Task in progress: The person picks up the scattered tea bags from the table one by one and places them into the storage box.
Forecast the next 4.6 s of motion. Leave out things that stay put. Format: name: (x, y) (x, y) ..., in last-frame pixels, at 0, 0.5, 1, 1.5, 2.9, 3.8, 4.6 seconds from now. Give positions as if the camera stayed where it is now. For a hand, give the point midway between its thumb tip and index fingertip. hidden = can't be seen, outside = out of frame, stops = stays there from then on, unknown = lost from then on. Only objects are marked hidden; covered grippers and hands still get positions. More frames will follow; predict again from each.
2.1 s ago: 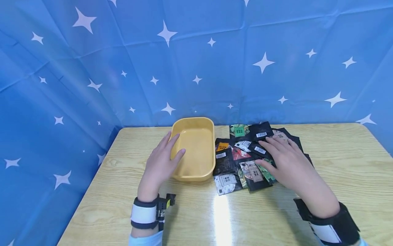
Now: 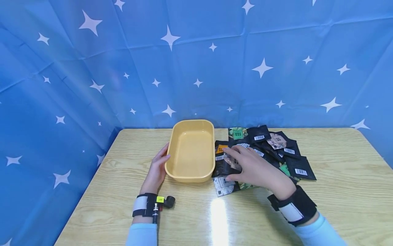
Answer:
black tea bag with beige label: (232, 161) (209, 147) (194, 152) (199, 165) stops
black tea bag with barcode: (301, 168) (301, 168) (301, 168) (301, 168) hidden hidden (297, 177)
right hand: (223, 163) (202, 149) (187, 154) (188, 157) (263, 162) (285, 174) (289, 180)

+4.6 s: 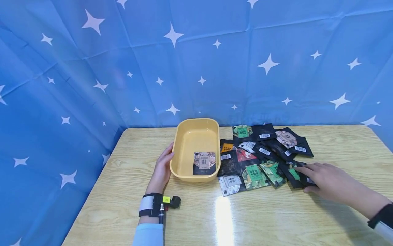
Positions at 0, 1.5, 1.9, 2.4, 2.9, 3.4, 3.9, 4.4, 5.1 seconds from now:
black tea bag with barcode: (306, 177) (293, 156) (264, 149) (219, 147) (195, 147) (196, 151) stops
black tea bag with green label: (295, 175) (295, 175) (295, 175) (295, 175) (295, 175) (295, 175) (295, 175) (295, 175) (299, 189)
right hand: (296, 179) (293, 156) (264, 147) (225, 145) (199, 144) (193, 142) (210, 158) (232, 178) (286, 186)

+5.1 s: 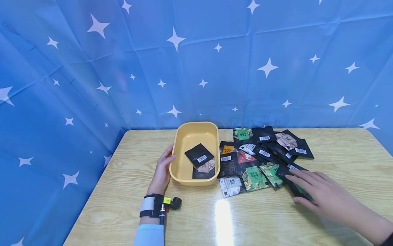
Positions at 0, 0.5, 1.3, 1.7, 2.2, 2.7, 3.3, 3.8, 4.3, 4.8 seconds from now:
black tea bag with green label: (298, 189) (300, 190) (284, 176) (275, 168) (221, 159) (196, 164) (199, 171) stops
right hand: (286, 187) (295, 194) (303, 175) (281, 165) (227, 157) (199, 159) (202, 159) (238, 136) (278, 134) (281, 144)

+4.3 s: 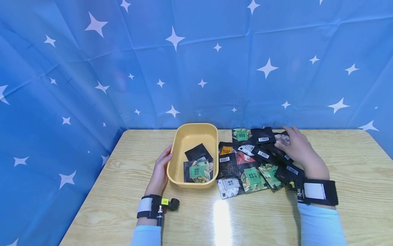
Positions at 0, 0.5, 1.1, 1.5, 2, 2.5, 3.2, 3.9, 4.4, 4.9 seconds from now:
black tea bag with pinkish label: (282, 139) (283, 142) (289, 140) (289, 132) (260, 126) (204, 143) (198, 165) (198, 172) stops
right hand: (277, 135) (279, 145) (294, 140) (295, 133) (266, 127) (211, 144) (195, 160) (208, 159) (236, 143) (257, 144)

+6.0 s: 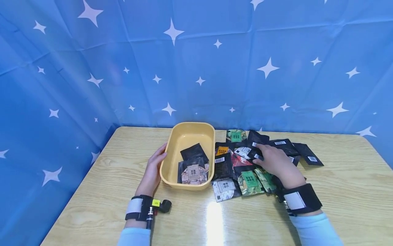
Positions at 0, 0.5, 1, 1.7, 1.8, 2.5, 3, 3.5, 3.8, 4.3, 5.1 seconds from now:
black tea bag with grey label and barcode: (256, 154) (255, 148) (254, 145) (248, 142) (246, 140) (211, 135) (193, 141) (193, 156) stops
right hand: (253, 152) (254, 152) (260, 155) (254, 134) (251, 133) (213, 133) (198, 141) (193, 152) (210, 150) (267, 158) (273, 158)

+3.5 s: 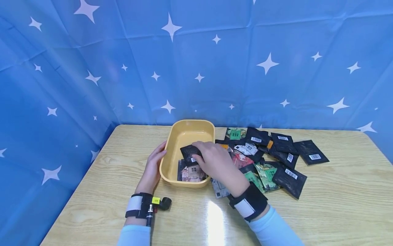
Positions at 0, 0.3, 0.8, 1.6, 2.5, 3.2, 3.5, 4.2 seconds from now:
black tea bag with orange label: (285, 156) (285, 156) (285, 156) (276, 153) (276, 150) (275, 138) (256, 134) (201, 135)
right hand: (193, 149) (210, 148) (267, 156) (273, 155) (279, 149) (276, 136) (257, 132) (205, 138)

